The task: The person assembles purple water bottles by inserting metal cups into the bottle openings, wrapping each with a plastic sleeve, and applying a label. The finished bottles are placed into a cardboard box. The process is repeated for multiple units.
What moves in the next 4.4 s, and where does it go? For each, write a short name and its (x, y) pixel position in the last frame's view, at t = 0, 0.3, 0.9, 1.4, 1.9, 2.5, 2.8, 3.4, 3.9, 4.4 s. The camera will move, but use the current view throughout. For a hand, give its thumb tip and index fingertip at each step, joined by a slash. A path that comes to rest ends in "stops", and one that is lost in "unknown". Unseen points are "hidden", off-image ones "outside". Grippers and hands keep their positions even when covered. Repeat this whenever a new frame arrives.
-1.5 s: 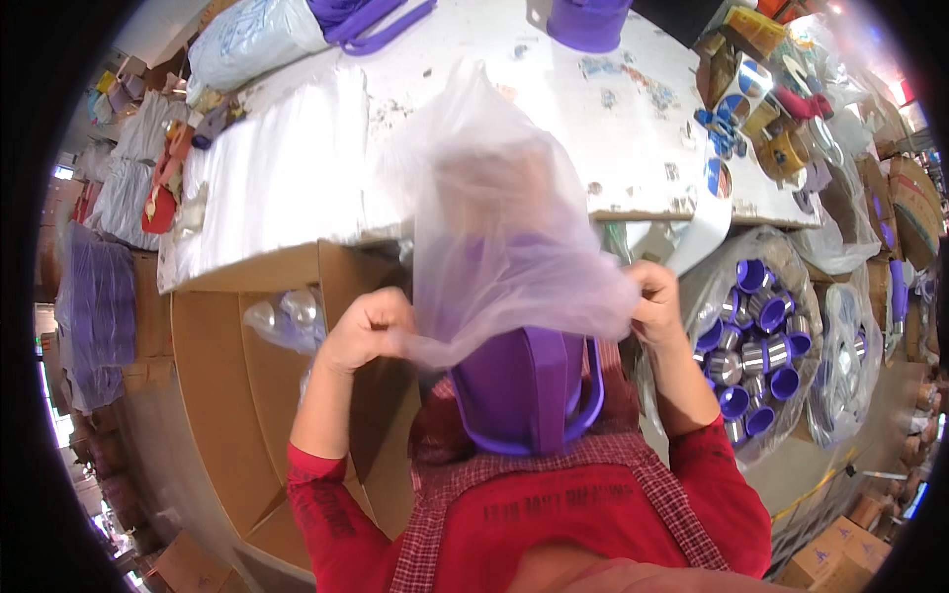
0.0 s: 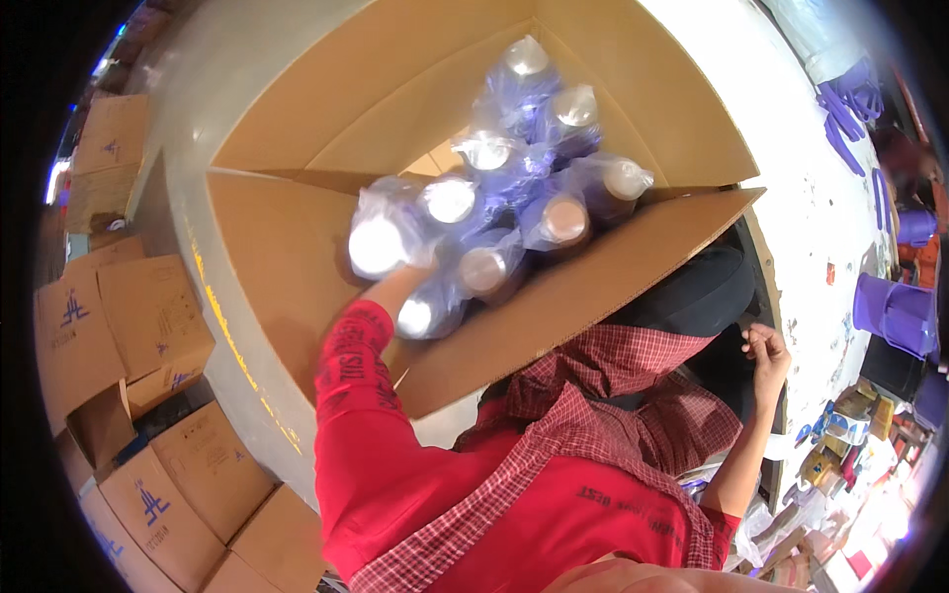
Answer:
purple bottle with metal cup: (389, 237) (389, 256) (384, 242) stops
clear plastic sleeve: (389, 230) (385, 253) (382, 242) stops
purple bottle with handle: (894, 310) (894, 310) (894, 310) (905, 315) (821, 387) (719, 349) (715, 350) (730, 370) (706, 344) (714, 353)
oval sticker label: (812, 442) (812, 442) (812, 442) (812, 442) (812, 442) (792, 413) (794, 416) (792, 419) (789, 423) (800, 432)
left hand: (422, 255)/(420, 255) (432, 267)/(431, 267) (514, 176)/(509, 172) (510, 174)/(510, 166) (806, 198)/(802, 180) (803, 249)/(787, 251) (799, 251)/(784, 249) (738, 275)/(738, 266) (683, 446)/(707, 433) (697, 453)/(707, 446)
right hand: (758, 330)/(753, 325) (743, 341)/(740, 337) (786, 391)/(785, 388) (904, 317)/(902, 329) (829, 405)/(822, 390) (798, 416)/(805, 419) (802, 421)/(805, 423) (800, 419)/(806, 420) (801, 418)/(803, 418) (805, 432)/(804, 439)

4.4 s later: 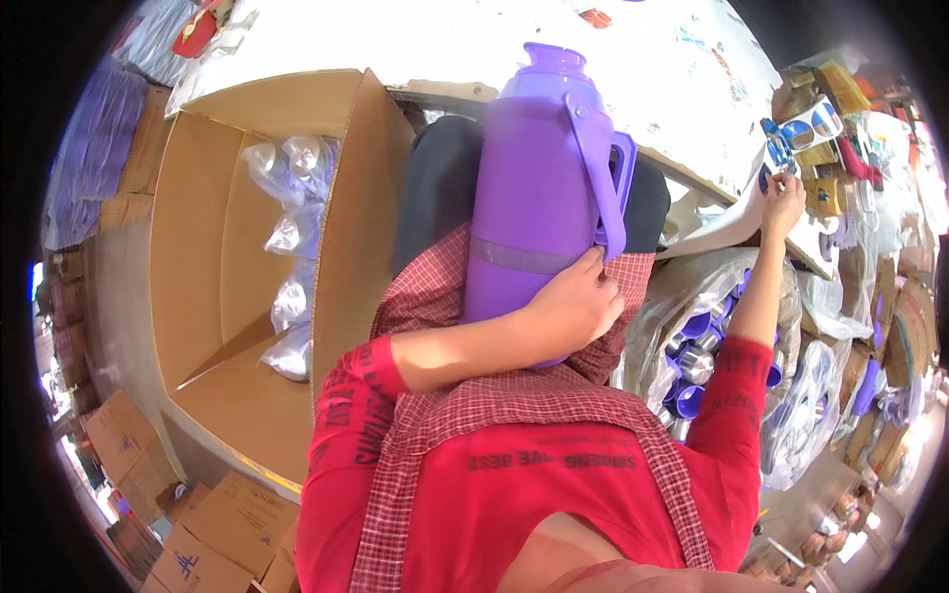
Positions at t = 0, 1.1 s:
oval sticker label: (768, 179) (493, 334)
left hand: (601, 311)/(608, 295) (489, 306)/(465, 253)
right hand: (771, 175)/(778, 182) (553, 311)/(577, 289)

